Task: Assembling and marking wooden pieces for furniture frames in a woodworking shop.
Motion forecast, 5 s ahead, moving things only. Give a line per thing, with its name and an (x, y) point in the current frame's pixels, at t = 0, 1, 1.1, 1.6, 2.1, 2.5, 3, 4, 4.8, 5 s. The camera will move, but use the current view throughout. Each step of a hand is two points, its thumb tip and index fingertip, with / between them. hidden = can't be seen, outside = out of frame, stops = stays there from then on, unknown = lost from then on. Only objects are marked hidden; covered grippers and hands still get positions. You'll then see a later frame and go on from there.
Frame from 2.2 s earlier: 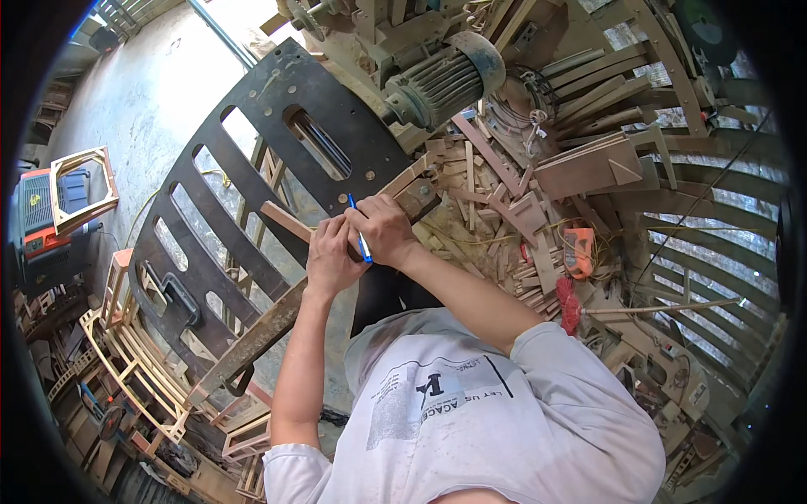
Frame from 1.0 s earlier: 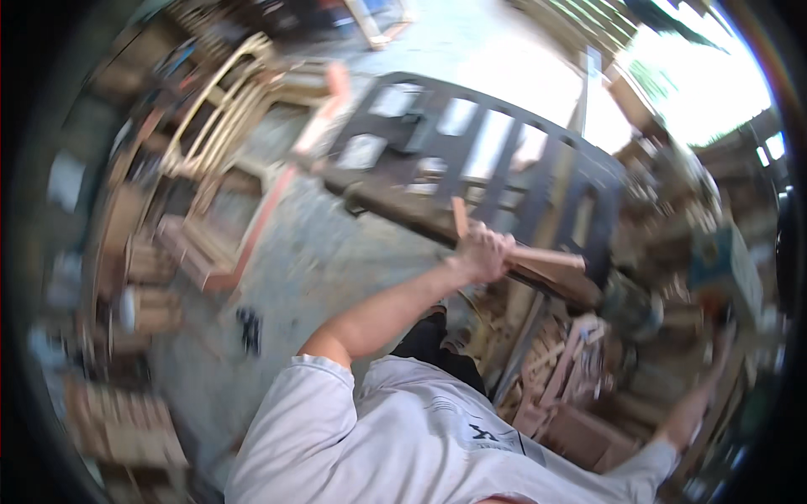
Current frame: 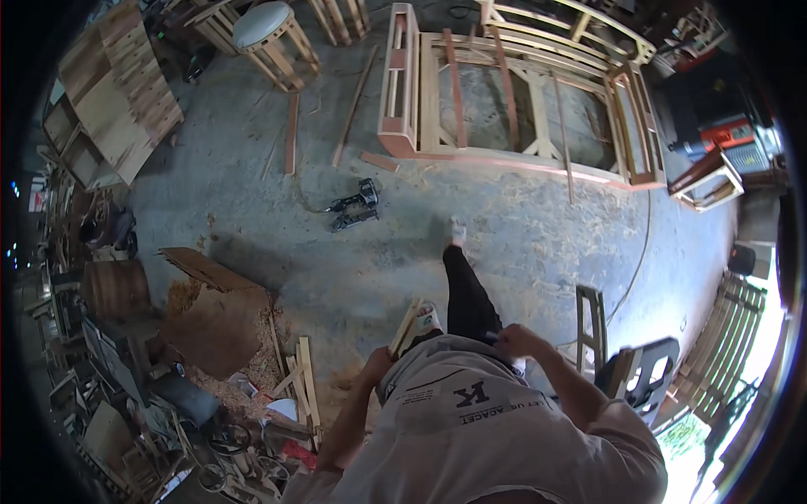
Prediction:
blue pen: (492, 336) (334, 112) (325, 92) (346, 18) outside outside outside (345, 1) (350, 86) (352, 106)
L-shaped curved plywood piece: (402, 333) (281, 124) (273, 114) (308, 35) outside outside outside (423, 14) (421, 86) (421, 87)
short flat wood block: (380, 161) (380, 161) (380, 161) (380, 161) (380, 161) (380, 161) (380, 161) (380, 161) (363, 118) (359, 107)
left hand: (403, 360)/(394, 359) (264, 135)/(263, 137) (256, 123)/(255, 127) (292, 37)/(287, 44) outside outside outside (419, 4)/(426, 4) (413, 79)/(417, 78) (411, 83)/(417, 80)
right hand: (495, 345)/(503, 346) (336, 110)/(344, 117) (322, 90)/(330, 99) (341, 16)/(345, 23) outside outside outside outside (372, 135)/(366, 139) (358, 103)/(355, 102)

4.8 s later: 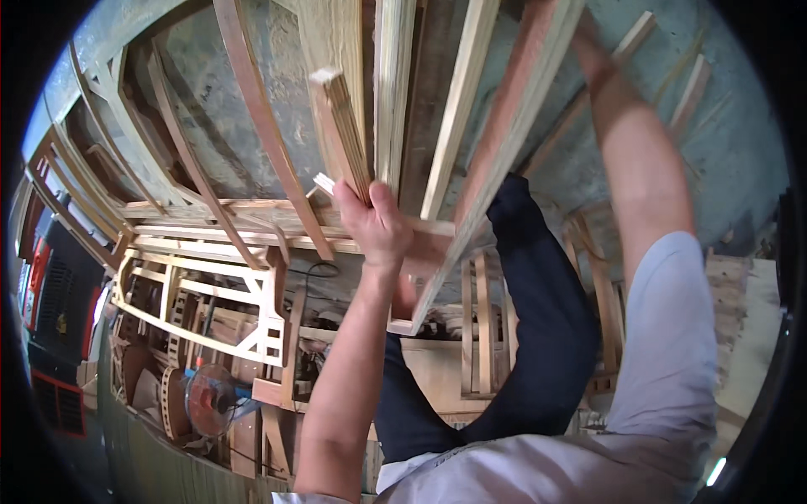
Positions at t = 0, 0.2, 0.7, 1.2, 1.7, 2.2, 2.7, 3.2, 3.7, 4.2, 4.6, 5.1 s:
blue pen: (582, 191) (582, 123) (458, 258) (468, 246) (475, 233) (571, 320) (536, 315) (546, 326) (545, 351) (549, 336) (543, 329) (544, 201)
L-shaped curved plywood piece: (345, 149) (345, 143) (361, 156) (350, 157) (317, 208) (431, 242) (417, 198) (339, 221) (365, 273) (414, 211) (403, 193) (406, 204)
short flat wood block: (566, 90) (565, 119) (460, 265) (444, 283) (446, 269) (535, 320) (501, 318) (513, 332) (515, 355) (516, 336) (508, 328) (515, 213)
left hand: (370, 182)/(362, 179) (380, 164)/(362, 173) (382, 145)/(365, 151) (381, 135)/(350, 123) (324, 249)/(316, 224) (390, 263)/(400, 258) (379, 224)/(390, 212) (333, 256)/(316, 233) (339, 297)/(336, 286) (382, 240)/(382, 220) (377, 224)/(376, 202) (380, 232)/(379, 216)
right hand: (520, 27)/(533, 27) (565, 128)/(567, 133) (446, 265)/(466, 253) (447, 257)/(460, 253) (458, 236)/(474, 233) (551, 312)/(558, 280) (515, 310)/(525, 281) (524, 321)/(536, 292) (526, 348)/(538, 318) (527, 330)/(540, 300) (521, 322)/(531, 291) (520, 196)/(527, 193)

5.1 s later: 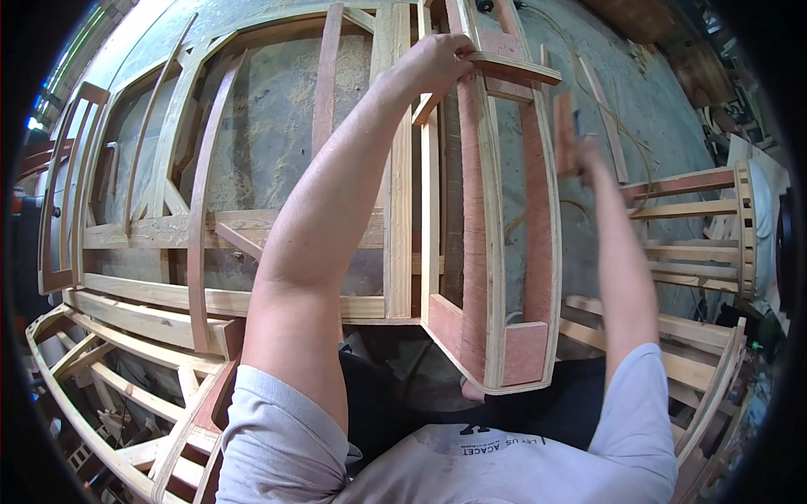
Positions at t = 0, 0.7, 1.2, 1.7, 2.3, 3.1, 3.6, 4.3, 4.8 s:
blue pen: (576, 126) hidden hidden (619, 95) (609, 81) (573, 148) (570, 149) (530, 2) outside
L-shaped curved plywood piece: (482, 62) (485, 62) (493, 60) (490, 61) (493, 60) (478, 71) (469, 77) stops
short flat wood block: (565, 134) hidden hidden (603, 94) (588, 79) (564, 155) (565, 155) (504, 7) (482, 0)
long reddish plywood slat: (324, 107) (324, 107) (324, 107) (324, 107) (324, 107) (324, 107) (324, 107) (213, 149) (243, 145)
right hand: (560, 135)/(564, 148) (521, 208)/(527, 217) (539, 186)/(536, 191) (606, 93)/(604, 109) (593, 78)/(589, 96) (565, 153)/(564, 161) (568, 155)/(571, 161) (532, 12)/(531, 19) outside/(504, 4)

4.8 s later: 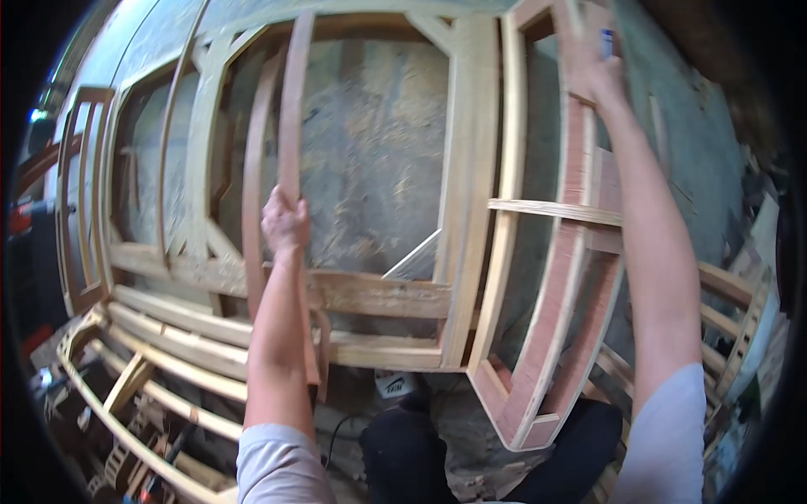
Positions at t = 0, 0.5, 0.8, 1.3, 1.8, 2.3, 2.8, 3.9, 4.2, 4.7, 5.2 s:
blue pen: (607, 45) (596, 58) (589, 64) (590, 62) (585, 67) (561, 80) (529, 56) (490, 43) (280, 93) hidden hidden
short flat wood block: (586, 50) (586, 66) (579, 69) (579, 68) (573, 71) (563, 55) (540, 70) (470, 31) stops
long reddish plywood slat: (290, 183) (301, 221) (301, 221) (292, 197) (212, 209) (264, 34) (264, 34) (264, 34) (264, 34) (264, 34) hidden
long curved reddish plywood slat: (253, 183) (253, 183) (238, 195) (261, 171) (198, 173) (242, 39) (242, 39) (242, 39) (242, 39) (242, 39) hidden
left hand: (310, 195)/(290, 183) (275, 222)/(247, 221) (266, 245)/(248, 241) (315, 226)/(263, 207) (234, 209)/(198, 186) (373, 419)/(360, 400) outside (106, 458)/(98, 438) unknown
right hand: (591, 41)/(608, 59) (575, 57)/(608, 52) (568, 60)/(602, 56) (569, 60)/(604, 55) (562, 65)/(601, 59) (559, 83)/(588, 74) (532, 72)/(564, 60) (483, 48)/(488, 60) (264, 114)/(289, 194) unknown

